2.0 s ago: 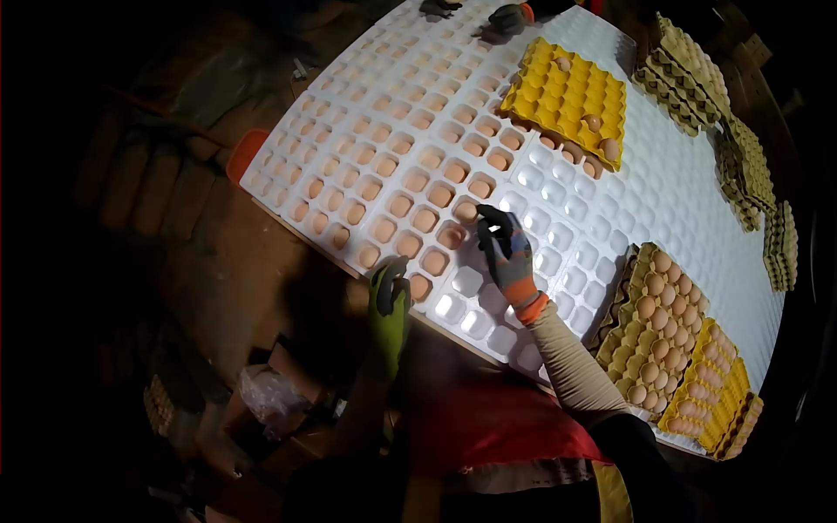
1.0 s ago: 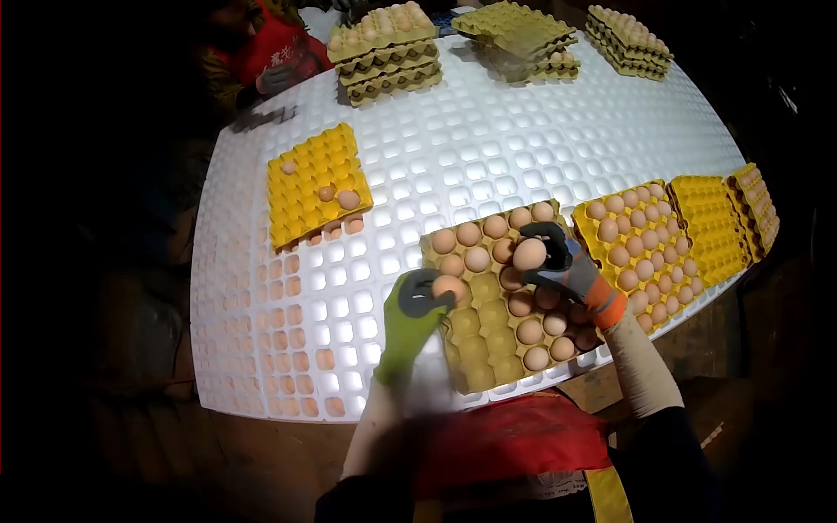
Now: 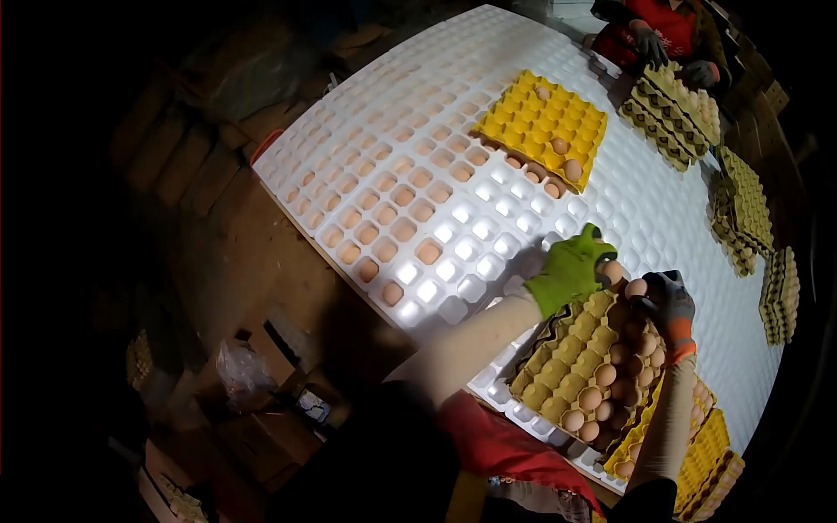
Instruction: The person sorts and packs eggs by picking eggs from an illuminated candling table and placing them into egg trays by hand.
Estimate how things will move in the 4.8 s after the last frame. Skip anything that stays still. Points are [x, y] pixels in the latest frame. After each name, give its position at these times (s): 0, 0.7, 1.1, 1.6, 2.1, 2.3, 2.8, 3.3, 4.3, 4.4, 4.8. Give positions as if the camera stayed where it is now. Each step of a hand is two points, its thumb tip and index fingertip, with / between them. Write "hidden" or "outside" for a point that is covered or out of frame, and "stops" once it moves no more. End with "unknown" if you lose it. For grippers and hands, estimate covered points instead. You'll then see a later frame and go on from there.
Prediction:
handful of brown eggs: [609, 272] [409, 263] [413, 269] hidden hidden hidden hidden hidden hidden hidden hidden
handful of brown eggs: [638, 290] [459, 260] [469, 281] [473, 289] [473, 289] [473, 289] [473, 289] [473, 289] hidden hidden hidden
handful of brown eggs: hidden hidden hidden [593, 412] [586, 401] [602, 404] [621, 379] [584, 363] [423, 281] [417, 296] [456, 209]
handful of brown eggs: hidden hidden hidden [604, 431] [609, 413] [638, 425] [636, 397] [658, 276] [456, 307] [455, 306] [438, 324]
left hand: [603, 276]/[607, 256] [415, 268]/[418, 247] [428, 311]/[438, 298] [462, 280]/[469, 272] [590, 417]/[593, 394] [586, 411]/[611, 398] [609, 387]/[632, 368] [580, 370]/[599, 339] [419, 298]/[426, 276] [417, 293]/[428, 272] [458, 218]/[459, 194]
right hand: [638, 296]/[644, 283] [448, 276]/[451, 253] [480, 285]/[485, 266] [592, 446]/[610, 433] [601, 424]/[616, 406] [631, 431]/[640, 411] [632, 408]/[642, 391] [662, 283]/[655, 264] [445, 319]/[467, 299] [448, 311]/[471, 293] [452, 345]/[456, 325]

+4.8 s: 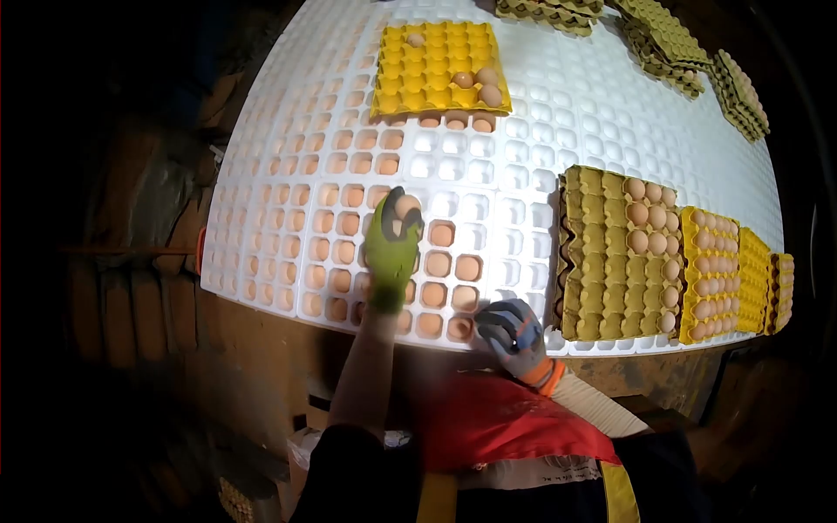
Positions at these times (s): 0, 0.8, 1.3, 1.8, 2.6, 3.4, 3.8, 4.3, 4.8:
handful of brown eggs: hidden [656, 244] [640, 232] [658, 217] [662, 243] [418, 152] [452, 128] [453, 135] hidden
handful of brown eggs: hidden [671, 321] [708, 312] [704, 301] [681, 264] [454, 166] [497, 162] [493, 152] [485, 139]
left hand: [413, 215]/[400, 192] [608, 232]/[620, 209] [653, 247]/[644, 220] [656, 222]/[660, 200] [669, 253]/[665, 230] [425, 151]/[415, 135] [453, 130]/[452, 114] [443, 156]/[446, 139] [436, 180]/[438, 163]
right hand: [488, 336]/[480, 318] [673, 335]/[680, 314] [705, 318]/[702, 294] [704, 308]/[699, 289] [681, 277]/[683, 256] [461, 172]/[460, 149] [495, 158]/[500, 139] [478, 165]/[497, 147] [475, 142]/[490, 124]

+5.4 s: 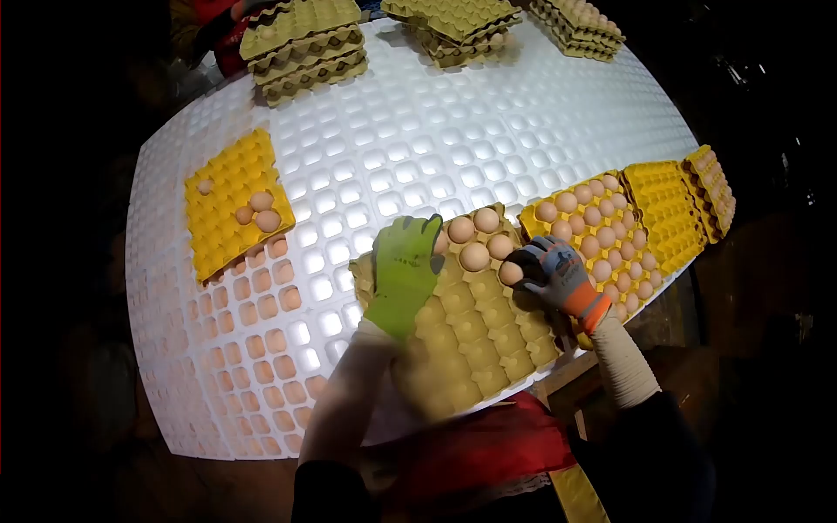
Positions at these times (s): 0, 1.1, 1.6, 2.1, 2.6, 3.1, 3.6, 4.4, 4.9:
brown egg: [438, 241] [312, 300] [247, 249] [464, 227] [304, 300] [286, 340] hidden hidden hidden
large brown egg: [460, 230] [330, 266] [247, 232] [249, 231] [249, 231] [249, 231] [249, 231] [268, 245] [178, 383]
handful of brown eggs: [511, 272] [511, 234] [499, 235] [521, 235] [365, 242] [309, 229] [310, 319] hidden hidden
pair of large brown eggs: [264, 211] [264, 211] [264, 211] [264, 211] [264, 211] [264, 211] [264, 211] [292, 180] [420, 269]
left hand: [440, 254]/[437, 222] [336, 283]/[313, 252] [259, 238]/[240, 229] [465, 239]/[455, 216] [301, 307]/[294, 297] [271, 342]/[268, 325] [281, 326]/[272, 322] [264, 257]/[248, 241] [378, 332]/[352, 306]
right hand: [521, 279]/[521, 261] [524, 239]/[516, 213] [511, 258]/[494, 235] [526, 215]/[507, 226] [367, 255]/[353, 227] [308, 237]/[308, 216] [323, 332]/[304, 325] [280, 201]/[270, 173] [437, 287]/[406, 247]

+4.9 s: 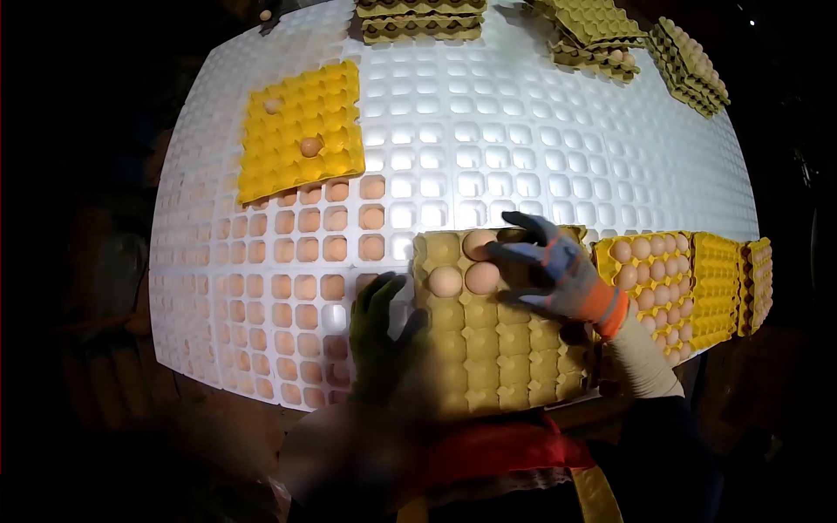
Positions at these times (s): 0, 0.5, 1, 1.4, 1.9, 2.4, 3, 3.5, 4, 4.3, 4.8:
olive cardboard egg tray: [504, 324] [515, 321] [255, 322] [245, 315] [239, 322] stops
pair of large brown eggs: [481, 261] [202, 281] stops
handful of brown eggs: hidden hidden hidden [434, 382] [436, 383] [420, 366] [398, 337] [362, 348] hidden hidden hidden
handful of brown eggs: hidden hidden hidden [475, 382] [478, 389] [502, 360] [466, 328] [366, 320] [367, 372] [372, 377] hidden
handful of brown eggs: hidden hidden hidden hidden hidden hidden hidden hidden hidden [519, 379] [539, 383]
left hand: [427, 321]/[410, 287] [457, 367]/[423, 343] [209, 376]/[199, 358] [191, 330]/[181, 315] [436, 399]/[434, 386] [429, 376]/[422, 351] [407, 347]/[387, 325] [365, 358]/[349, 340] [343, 402]/[337, 389] [304, 414]/[297, 399] [497, 397]/[498, 376]
right hand: [508, 298]/[494, 248] [594, 309]/[612, 276] [444, 305]/[433, 260] [560, 354]/[561, 331] [479, 405]/[485, 378] [503, 373]/[488, 345] [466, 355]/[466, 324] [377, 335]/[369, 312] [371, 377]/[368, 365] [364, 415]/[357, 412] [538, 398]/[543, 376]

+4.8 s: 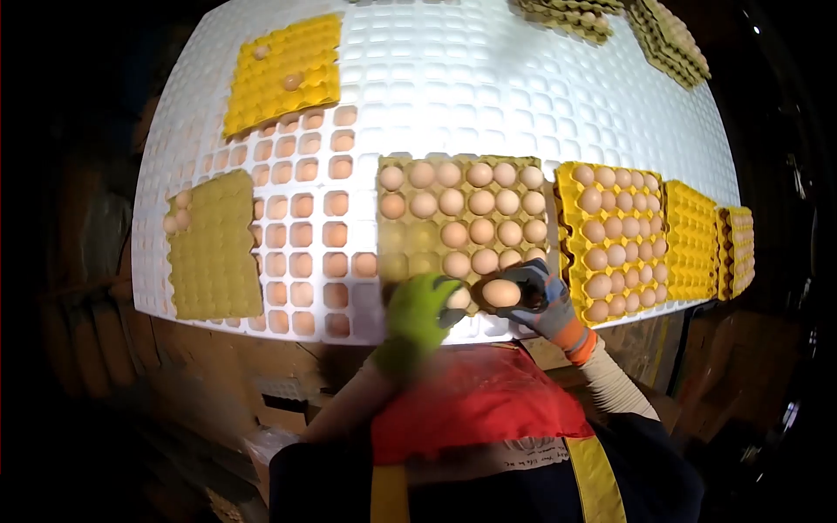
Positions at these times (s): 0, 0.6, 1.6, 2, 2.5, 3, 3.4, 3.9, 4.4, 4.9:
handful of brown eggs: [456, 298] [434, 266] [370, 92] [361, 88] [352, 84] [352, 84] [352, 84] hidden hidden hidden
handful of brown eggs: [501, 293] [487, 263] [442, 129] [403, 75] [404, 83] [404, 83] [404, 83] hidden hidden hidden
handful of brown eggs: hidden hidden hidden hidden hidden [386, 188] [387, 202] [359, 184] [417, 148] [439, 71]
handful of brown eggs: hidden hidden hidden hidden hidden [443, 183] [466, 181] [486, 157] [468, 157] [486, 76]
left hand: [459, 311]/[459, 287] [438, 279]/[435, 254] [373, 99]/[364, 80] [369, 71]/[361, 62] [345, 77]/[344, 58] [364, 127]/[362, 103] [386, 224]/[381, 195] [361, 180]/[361, 156] [422, 164]/[417, 140] [445, 89]/[447, 78]
right hand: [499, 305]/[503, 280] [494, 284]/[499, 252] [435, 133]/[438, 109] [405, 72]/[404, 62] [395, 55]/[391, 52] [464, 147]/[458, 132] [459, 208]/[459, 168] [486, 156]/[474, 141] [471, 165]/[481, 146] [483, 76]/[489, 70]

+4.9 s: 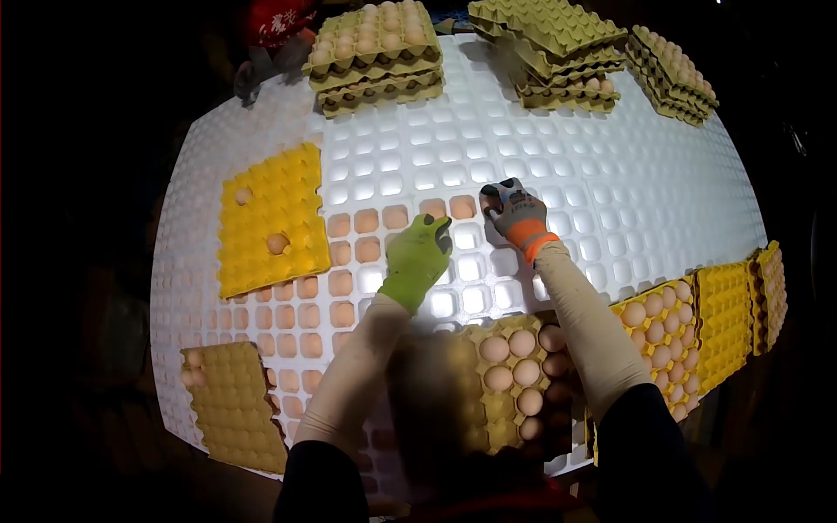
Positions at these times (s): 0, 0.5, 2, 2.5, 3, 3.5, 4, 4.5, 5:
handful of brown eggs: [490, 204] [498, 226] hidden hidden hidden hidden hidden hidden hidden
handful of brown eggs: hidden [506, 358] [516, 296] [538, 208] [561, 224] hidden hidden hidden hidden
handful of brown eggs: hidden [547, 361] [589, 325] [610, 197] [621, 218] [565, 195] hidden hidden hidden
pale elongated egg: hidden hidden hidden [600, 187] [611, 206] [451, 252] [208, 417] [195, 370] hidden
left hand: [445, 240]/[445, 223] [472, 280]/[478, 255] [522, 313]/[514, 280] [545, 231]/[547, 214] [565, 224]/[572, 197] [459, 264]/[429, 235] [216, 415]/[198, 415] [199, 376]/[186, 364] [461, 466]/[466, 456]
right hand: [487, 208]/[493, 194] [534, 264]/[528, 249] [587, 345]/[580, 311] [615, 187]/[597, 170] [625, 213]/[614, 194] [566, 191]/[564, 180] [567, 180]/[563, 169] [562, 316]/[550, 304] [566, 442]/[567, 425]

